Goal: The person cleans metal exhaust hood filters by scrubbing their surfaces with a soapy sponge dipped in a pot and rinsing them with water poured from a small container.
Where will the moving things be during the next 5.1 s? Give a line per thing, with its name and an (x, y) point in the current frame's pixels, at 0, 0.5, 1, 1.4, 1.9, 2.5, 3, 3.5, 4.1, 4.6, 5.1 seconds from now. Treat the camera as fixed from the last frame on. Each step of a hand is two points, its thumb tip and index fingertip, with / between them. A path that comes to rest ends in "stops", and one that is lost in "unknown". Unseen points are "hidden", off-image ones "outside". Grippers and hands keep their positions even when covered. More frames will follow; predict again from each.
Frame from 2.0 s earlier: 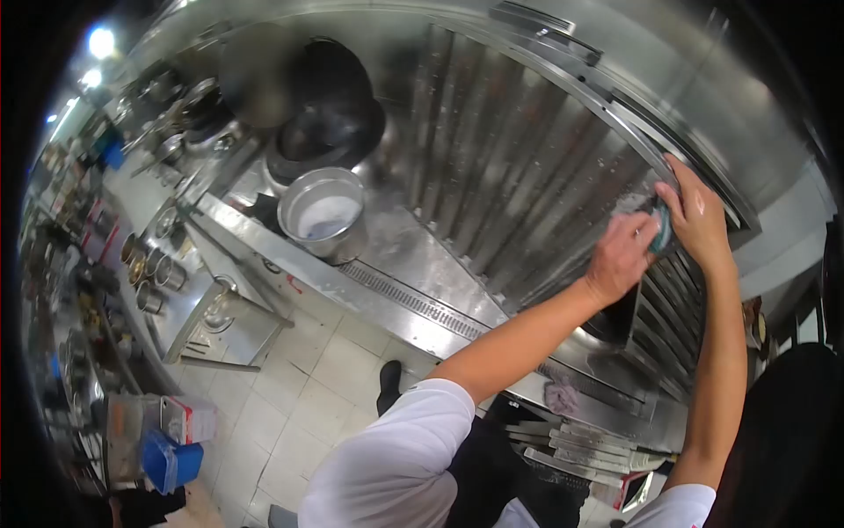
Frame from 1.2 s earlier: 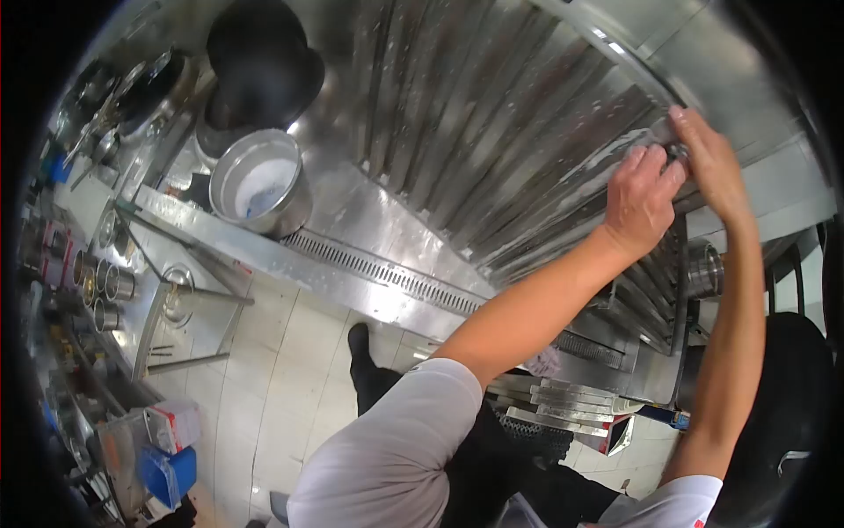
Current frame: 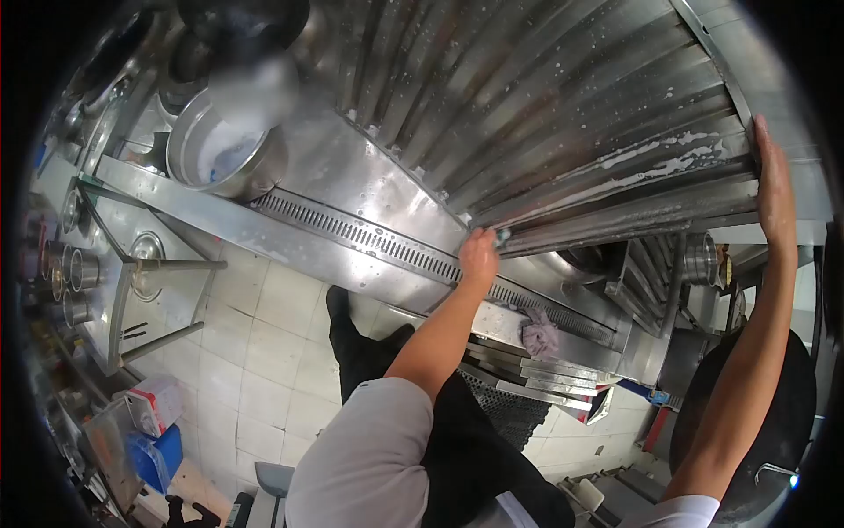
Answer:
teal scrubbing sponge: (500, 236) (496, 170) (234, 136) (565, 49) (729, 129) (713, 114) (704, 113) (461, 217) (689, 123) (458, 174) (239, 131)
large steel baffle hood filter: (541, 112) (521, 81) (554, 57) (577, 62) (588, 68) (607, 76) (578, 66) (549, 81) (556, 58) (543, 56) (572, 72)
left hand: (494, 245)/(497, 233) (476, 189)/(464, 168) (236, 151)/(245, 129) (532, 71)/(525, 30) (706, 117)/(730, 101) (709, 114)/(724, 110) (690, 121)/(699, 93) (470, 222)/(458, 208) (663, 147)/(667, 132) (429, 186)/(427, 172) (236, 147)/(248, 131)
right hand: (764, 131)/(752, 108) (714, 128)/(749, 133) (748, 83)/(724, 100) (759, 87)/(722, 92) (714, 132)/(729, 97) (738, 104)/(732, 108) (741, 102)/(733, 107) (743, 98)/(735, 99) (742, 104)/(736, 101) (706, 96)/(730, 99) (699, 67)/(714, 97)

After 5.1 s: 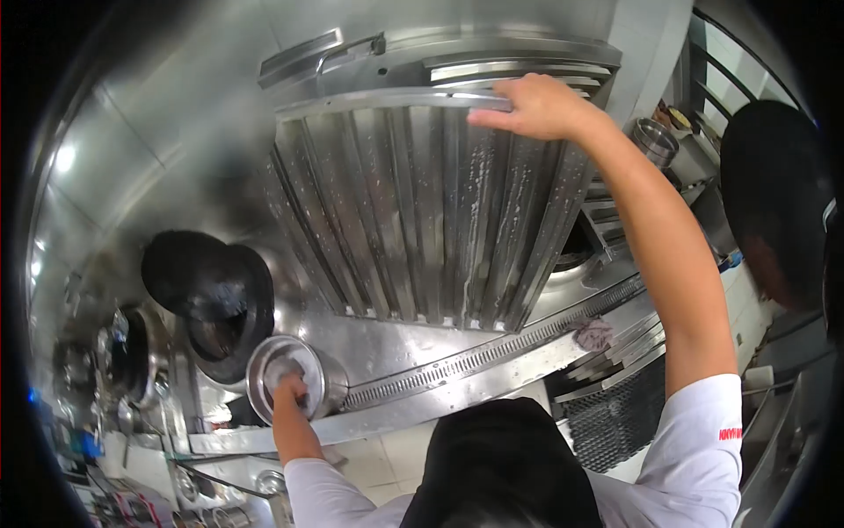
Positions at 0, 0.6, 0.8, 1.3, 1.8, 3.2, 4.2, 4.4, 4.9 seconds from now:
teal scrubbing sponge: (289, 370) (509, 152) (508, 182) (493, 234) (481, 276) (291, 374) (436, 143) (456, 190) (451, 151)
large steel baffle hood filter: (429, 214) (447, 219) (456, 222) (429, 232) (416, 233) (396, 221) (416, 236) (404, 226) (397, 230)
left hand: (296, 381)/(295, 366) (507, 166)/(504, 137) (506, 193)/(506, 158) (488, 166)/(497, 155) (474, 284)/(471, 271) (301, 384)/(302, 372) (440, 156)/(431, 137) (444, 222)/(438, 207) (446, 190)/(441, 178)
right hand: (474, 116)/(509, 99) (492, 93)/(509, 111) (496, 96)/(518, 113) (489, 116)/(502, 112) (487, 107)/(507, 109) (470, 123)/(509, 99) (440, 120)/(468, 102) (438, 100)/(468, 101) (447, 93)/(467, 92)

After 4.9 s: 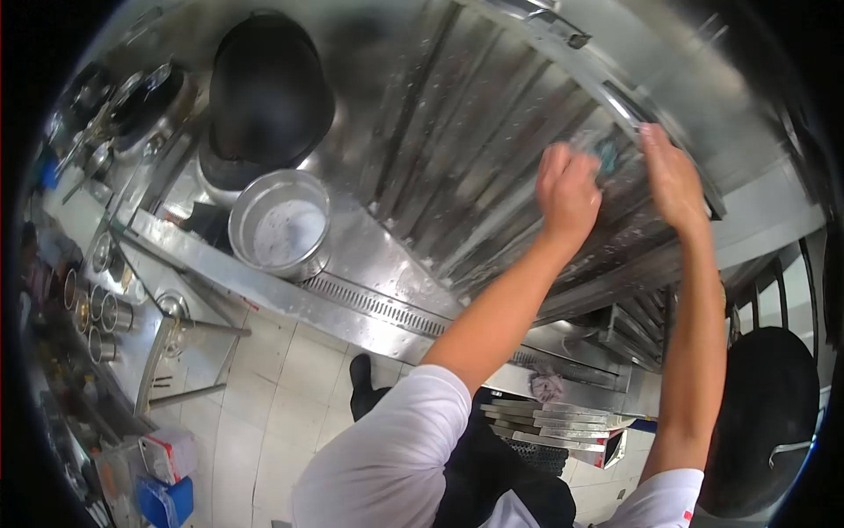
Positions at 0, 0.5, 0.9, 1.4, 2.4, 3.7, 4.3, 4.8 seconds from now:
teal scrubbing sponge: (604, 158) (529, 222) (507, 240) (355, 196) (571, 115) (533, 163) (591, 99) (393, 201)
large steel baffle hood filter: (514, 172) (510, 175) (522, 170) (503, 169) (546, 180) (514, 178) (510, 172) (518, 179)
left hand: (573, 179)/(582, 169) (518, 231)/(522, 221) (494, 250)/(502, 236) (354, 206)/(349, 195) (565, 110)/(569, 90) (514, 186)/(519, 171) (575, 125)/(582, 110) (375, 218)/(374, 201)
right hand: (649, 125)/(647, 135) (643, 121)/(646, 137) (644, 122)/(648, 140) (628, 137)/(647, 138) (585, 88)/(614, 95) (617, 95)/(623, 108) (622, 93)/(627, 109) (602, 94)/(632, 105)

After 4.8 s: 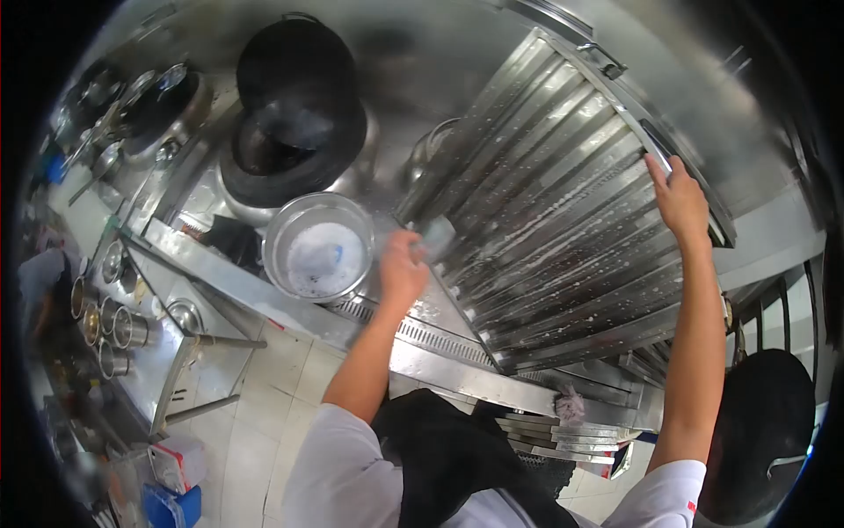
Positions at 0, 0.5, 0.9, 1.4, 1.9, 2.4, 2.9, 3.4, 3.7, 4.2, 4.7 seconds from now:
teal scrubbing sponge: (435, 238) (509, 183) (593, 125) (610, 134) (505, 219) (606, 136) (454, 261) (485, 219) (511, 182) (572, 97) (478, 196)
large steel baffle hood filter: (561, 227) (571, 221) (573, 221) (571, 222) (547, 218) (544, 217) (546, 218) (560, 219) (570, 216) (574, 217) (547, 204)
left hand: (417, 254)/(416, 237) (330, 244)/(334, 223) (572, 142)/(578, 118) (603, 147)/(604, 146) (489, 231)/(495, 220) (581, 149)/(584, 139) (451, 260)/(450, 255) (337, 240)/(331, 221) (324, 253)/(327, 249) (567, 100)/(567, 85) (464, 205)/(463, 194)
right hand: (648, 155)/(671, 161) (629, 118)/(638, 135) (622, 116)/(638, 141) (634, 129)/(651, 159) (640, 127)/(655, 159) (642, 127)/(656, 159) (638, 131)/(660, 145) (628, 130)/(665, 138) (623, 126)/(654, 150) (625, 128)/(655, 155) (629, 134)/(657, 158)

